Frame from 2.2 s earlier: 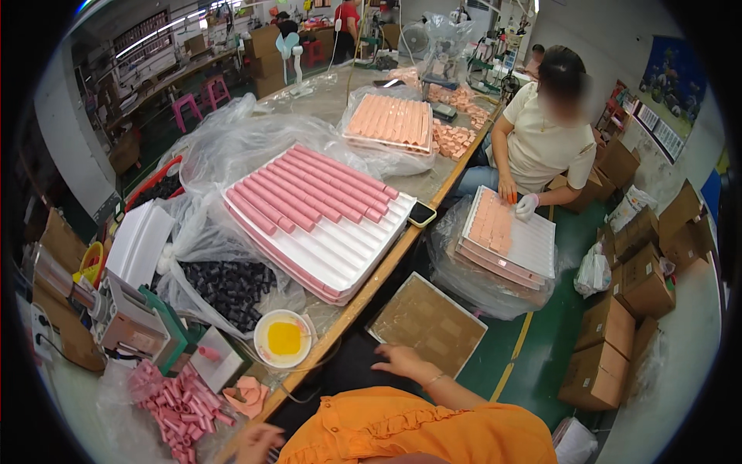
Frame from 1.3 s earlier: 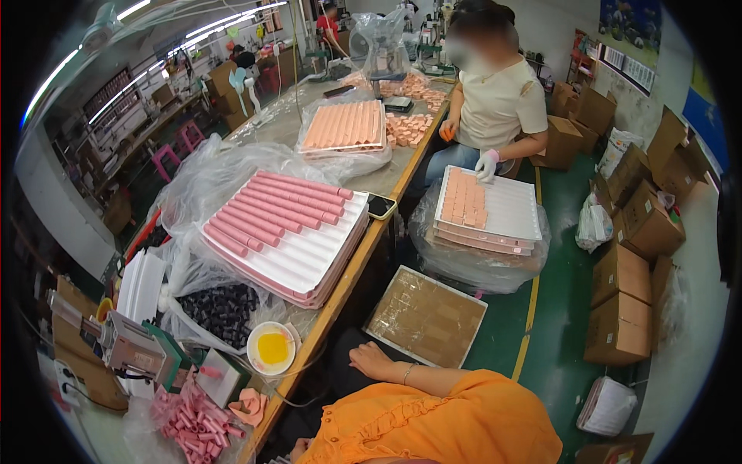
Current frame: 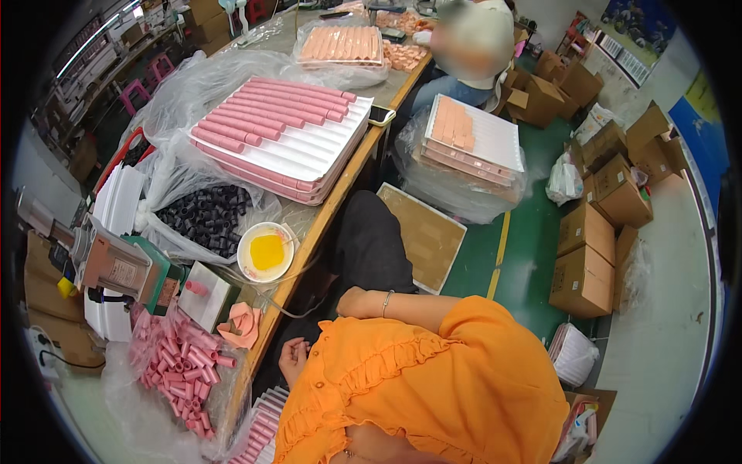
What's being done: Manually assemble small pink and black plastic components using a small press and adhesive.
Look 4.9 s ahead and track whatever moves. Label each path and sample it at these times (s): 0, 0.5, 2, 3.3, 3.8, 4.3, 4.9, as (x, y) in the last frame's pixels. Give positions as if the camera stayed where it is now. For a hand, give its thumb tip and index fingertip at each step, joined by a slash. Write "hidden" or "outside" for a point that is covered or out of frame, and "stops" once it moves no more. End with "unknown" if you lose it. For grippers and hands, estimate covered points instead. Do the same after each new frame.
empty white ribbed trays: (108, 317) (108, 317) (108, 317) (108, 317) (108, 317) (89, 307) (96, 324)
left hand: (302, 343)/(302, 341) (290, 329)/(291, 322) (273, 358)/(273, 353) (284, 353)/(293, 352) (292, 376)/(292, 361) (103, 315)/(88, 305) (125, 308)/(104, 303)
right hand: (346, 318)/(351, 314) (352, 312)/(350, 309) (362, 233)/(366, 228) unknown

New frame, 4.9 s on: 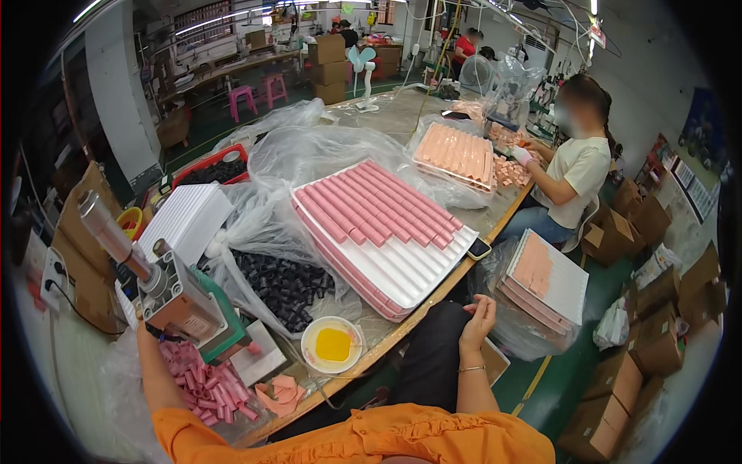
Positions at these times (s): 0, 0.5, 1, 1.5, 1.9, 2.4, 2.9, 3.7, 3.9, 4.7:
clear plastic bag of pink tubes: (168, 383) (168, 383) (168, 383) (168, 383) (159, 395) (167, 383) (168, 391) (164, 384) (163, 390) (169, 381)
black plastic insert: hidden hidden hidden hidden hidden hidden (315, 304) (325, 293) (351, 304) (382, 307)
left hand: (163, 300)/(143, 282) (143, 317)/(126, 301) (133, 333)/(115, 322) (134, 348)/(134, 343) (164, 359)/(123, 347) (123, 366)/(125, 364) (93, 382)/(94, 366) (210, 340)/(180, 311) (209, 334)/(184, 308) (144, 391)/(136, 385)
right hand: (485, 299)/(477, 297) (470, 296)/(464, 300) (462, 298)/(460, 302) (467, 292)/(464, 296) (450, 299)/(453, 304) (448, 301)/(450, 306) (319, 305)/(318, 300) (324, 297)/(332, 293) (349, 311)/(356, 306) (383, 311)/(386, 307)

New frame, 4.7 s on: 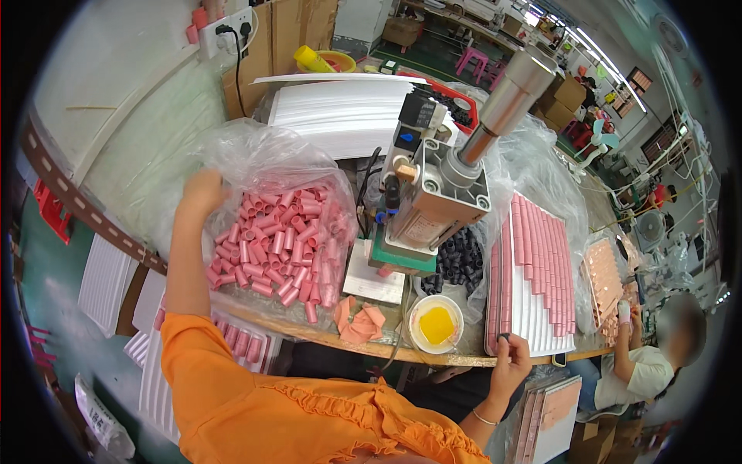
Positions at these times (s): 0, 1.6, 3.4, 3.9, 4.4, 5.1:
empty white ribbed trays: (339, 114) (369, 111) (405, 87) stops
black plastic insert: (504, 338) (495, 326) (506, 390) (493, 386) (460, 358) (437, 329)
left hand: (226, 192)/(221, 180) (332, 109)/(323, 77) unknown
right hand: (502, 341)/(506, 341) (495, 327)/(500, 328) (503, 402)/(511, 402) (496, 400)/(505, 398) (468, 371)/(473, 367) (444, 337)/(447, 334)

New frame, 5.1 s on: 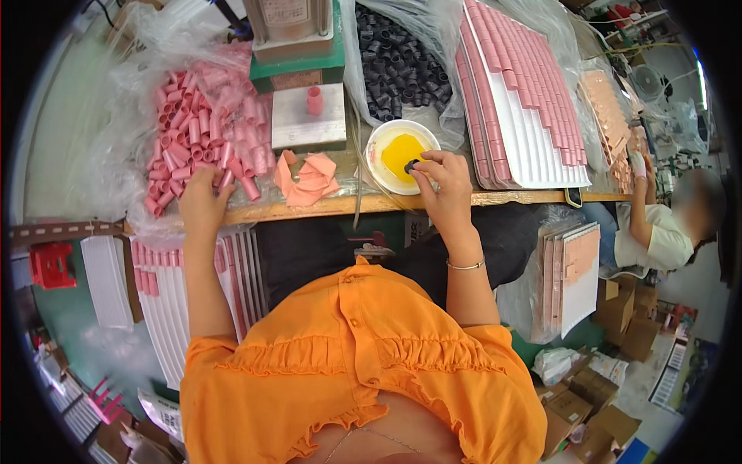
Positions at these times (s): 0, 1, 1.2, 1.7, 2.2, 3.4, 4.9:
black plastic insert: (412, 167) (413, 161) (471, 161) (478, 175) (445, 183) (417, 187) (282, 177)
pink plastic tube: (224, 180) (403, 170) (409, 161) (391, 151) (341, 170) (394, 189) (269, 173)
left hand: (229, 188)/(218, 177) (405, 180)/(411, 159) (409, 175)/(412, 154) (391, 160)/(392, 142) (343, 178)/(346, 158) (395, 201)/(399, 181) (281, 192)/(287, 169)
right hand: (420, 174)/(422, 168) (431, 181)/(441, 175) (500, 186)/(518, 173) (543, 179)/(548, 179) (452, 193)/(455, 187) (424, 200)/(431, 195) (572, 166)/(588, 171)

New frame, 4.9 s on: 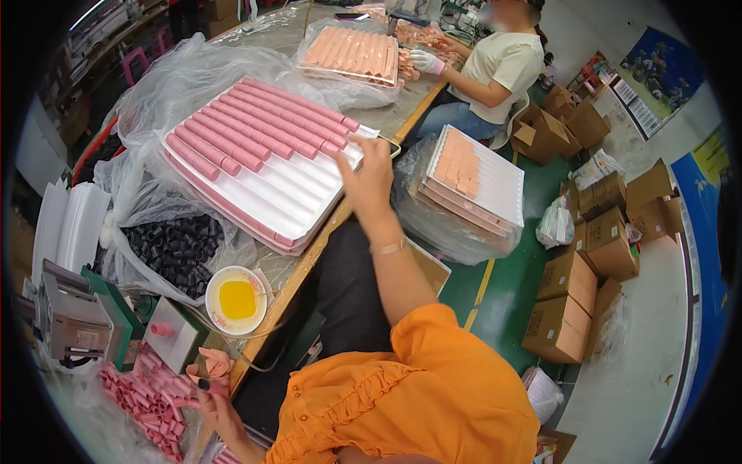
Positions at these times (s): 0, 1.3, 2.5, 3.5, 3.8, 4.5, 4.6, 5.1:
pink plastic tube: (195, 390) (200, 374) (237, 374) (198, 425) (217, 384) (216, 366) (214, 366) (211, 376)
pink plastic base cap: (350, 137) (189, 383) (224, 383) hidden hidden hidden hidden hidden
black plastic insert: hidden hidden hidden (231, 287) (248, 308) (220, 333) (219, 332) (214, 339)
pink plastic tube: hidden hidden hidden (196, 409) (219, 360) (218, 342) (219, 343) (207, 350)
pink plastic base cap: hidden hidden hidden hidden hidden (320, 161) (319, 155) (221, 303)
left hand: (211, 394)/(201, 377) (211, 377)/(193, 362) (251, 375)/(219, 359) (204, 413)/(196, 406) (227, 368)/(213, 358) (230, 347)/(216, 335) (229, 347)/(215, 334) (216, 356)/(202, 342)
right hand: (330, 164)/(347, 147) (216, 358)/(197, 354) (237, 375)/(231, 364) (236, 286)/(235, 281) (254, 305)/(251, 305) (282, 219)/(287, 199) (313, 167)/(325, 154) (244, 288)/(242, 274)

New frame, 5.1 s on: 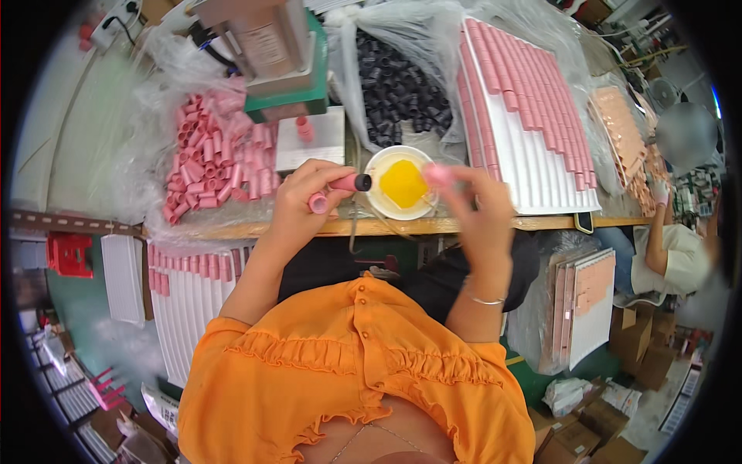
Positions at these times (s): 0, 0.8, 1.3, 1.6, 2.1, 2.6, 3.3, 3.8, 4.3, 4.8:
pink plastic tube: (318, 203) (294, 134) (291, 207) (323, 218) (232, 207) (223, 201) (321, 191) (352, 186) (324, 175) (278, 199)
pink plastic tube: (344, 182) (322, 131) (316, 214) (278, 205) (234, 194) (230, 188) (333, 179) (364, 176) (336, 163) (288, 185)
pink plastic base cap: (438, 175) (314, 125) (303, 204) hidden hidden hidden hidden hidden hidden hidden
black plastic insert: hidden hidden hidden hidden hidden (424, 121) (411, 185) (405, 186) (394, 174) hidden
pink plastic tube: hidden hidden hidden hidden hidden (259, 190) (364, 185) (389, 186) (373, 169) (317, 186)
pink plastic base cap: hidden hidden hidden hidden hidden hidden hidden (591, 188) (535, 182) (329, 191)
left hand: (344, 195)/(350, 173) (304, 136)/(295, 122) (317, 217)/(299, 203) (339, 221)/(317, 210) (244, 203)/(232, 192) (252, 189)/(242, 178) (347, 183)/(348, 175) (376, 186)/(373, 172) (362, 170)/(354, 160) (312, 191)/(296, 177)
right hand: (449, 185)/(460, 174) (323, 136)/(328, 123) (329, 204)/(332, 181) (333, 206)/(342, 195) (430, 144)/(433, 142) (429, 124)/(426, 123) (419, 195)/(420, 192) (532, 191)/(546, 188) (528, 190)/(541, 188) (340, 199)/(338, 176)

